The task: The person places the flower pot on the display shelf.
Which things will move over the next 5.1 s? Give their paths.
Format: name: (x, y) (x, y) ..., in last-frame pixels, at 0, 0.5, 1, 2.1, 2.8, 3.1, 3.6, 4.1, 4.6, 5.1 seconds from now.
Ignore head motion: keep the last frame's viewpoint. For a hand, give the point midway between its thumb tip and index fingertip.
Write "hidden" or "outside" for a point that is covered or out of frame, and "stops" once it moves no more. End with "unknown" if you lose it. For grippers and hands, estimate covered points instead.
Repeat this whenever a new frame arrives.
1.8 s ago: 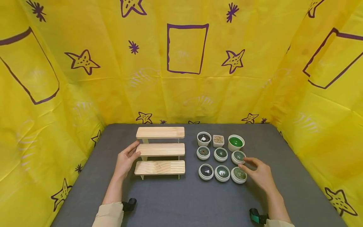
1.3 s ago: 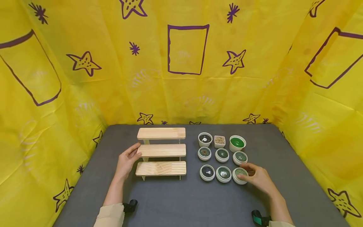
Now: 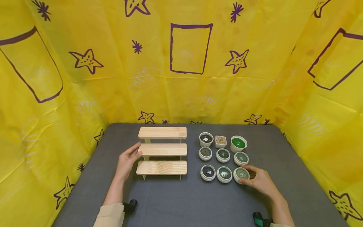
round white pot with light green interior: (241, 175) (241, 167) (229, 155) (187, 140) (167, 135) (160, 133) (151, 128) stops
right hand: (238, 175) (239, 168) (226, 155) (183, 140) (161, 135) (155, 132) (145, 126) stops

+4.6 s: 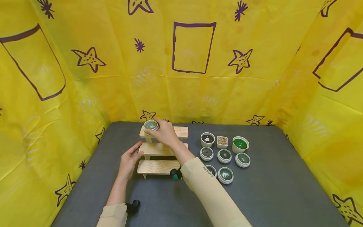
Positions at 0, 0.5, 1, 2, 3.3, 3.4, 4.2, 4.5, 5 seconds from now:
right hand: (146, 125) (146, 124) (153, 120) (182, 123) (212, 146) (214, 148) (224, 164) (224, 167) (224, 172)

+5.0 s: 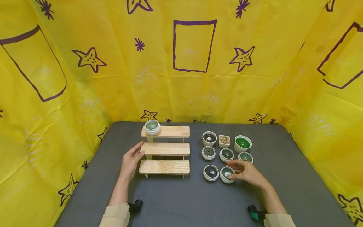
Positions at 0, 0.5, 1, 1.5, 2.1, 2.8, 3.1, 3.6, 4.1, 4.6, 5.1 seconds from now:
round white pot with dark green interior: (227, 175) (228, 175) (227, 175) (227, 173) (225, 166) (215, 156) (210, 152) (201, 147) (194, 143) (186, 138) (180, 134)
right hand: (226, 171) (227, 175) (226, 176) (226, 174) (224, 167) (214, 157) (209, 153) (200, 148) (192, 144) (184, 138) (178, 133)

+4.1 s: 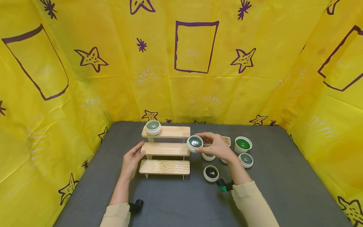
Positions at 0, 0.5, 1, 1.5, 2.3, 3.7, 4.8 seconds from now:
round white pot with dark green interior: (195, 144) (187, 139) (181, 134) (176, 131) (171, 127) stops
right hand: (193, 144) (185, 138) (179, 134) (173, 131) (169, 125) (168, 125) (185, 123)

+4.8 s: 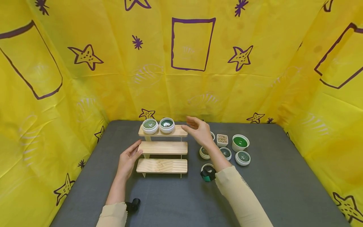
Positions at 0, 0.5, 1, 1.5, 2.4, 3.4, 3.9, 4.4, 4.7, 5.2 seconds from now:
right hand: (182, 122) (187, 128) (196, 140) (205, 152) (211, 163) (207, 172) (206, 173) (206, 173) (206, 173) (205, 169)

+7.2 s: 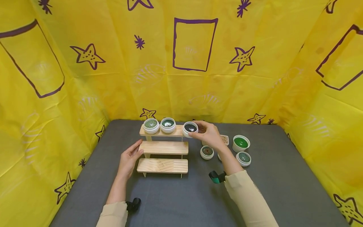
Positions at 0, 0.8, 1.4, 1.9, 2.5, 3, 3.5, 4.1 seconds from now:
round white pot with black interior: (191, 129) (185, 125) stops
right hand: (189, 128) (183, 124) (182, 124) (183, 124) (188, 125) (201, 126) (219, 131) (234, 141)

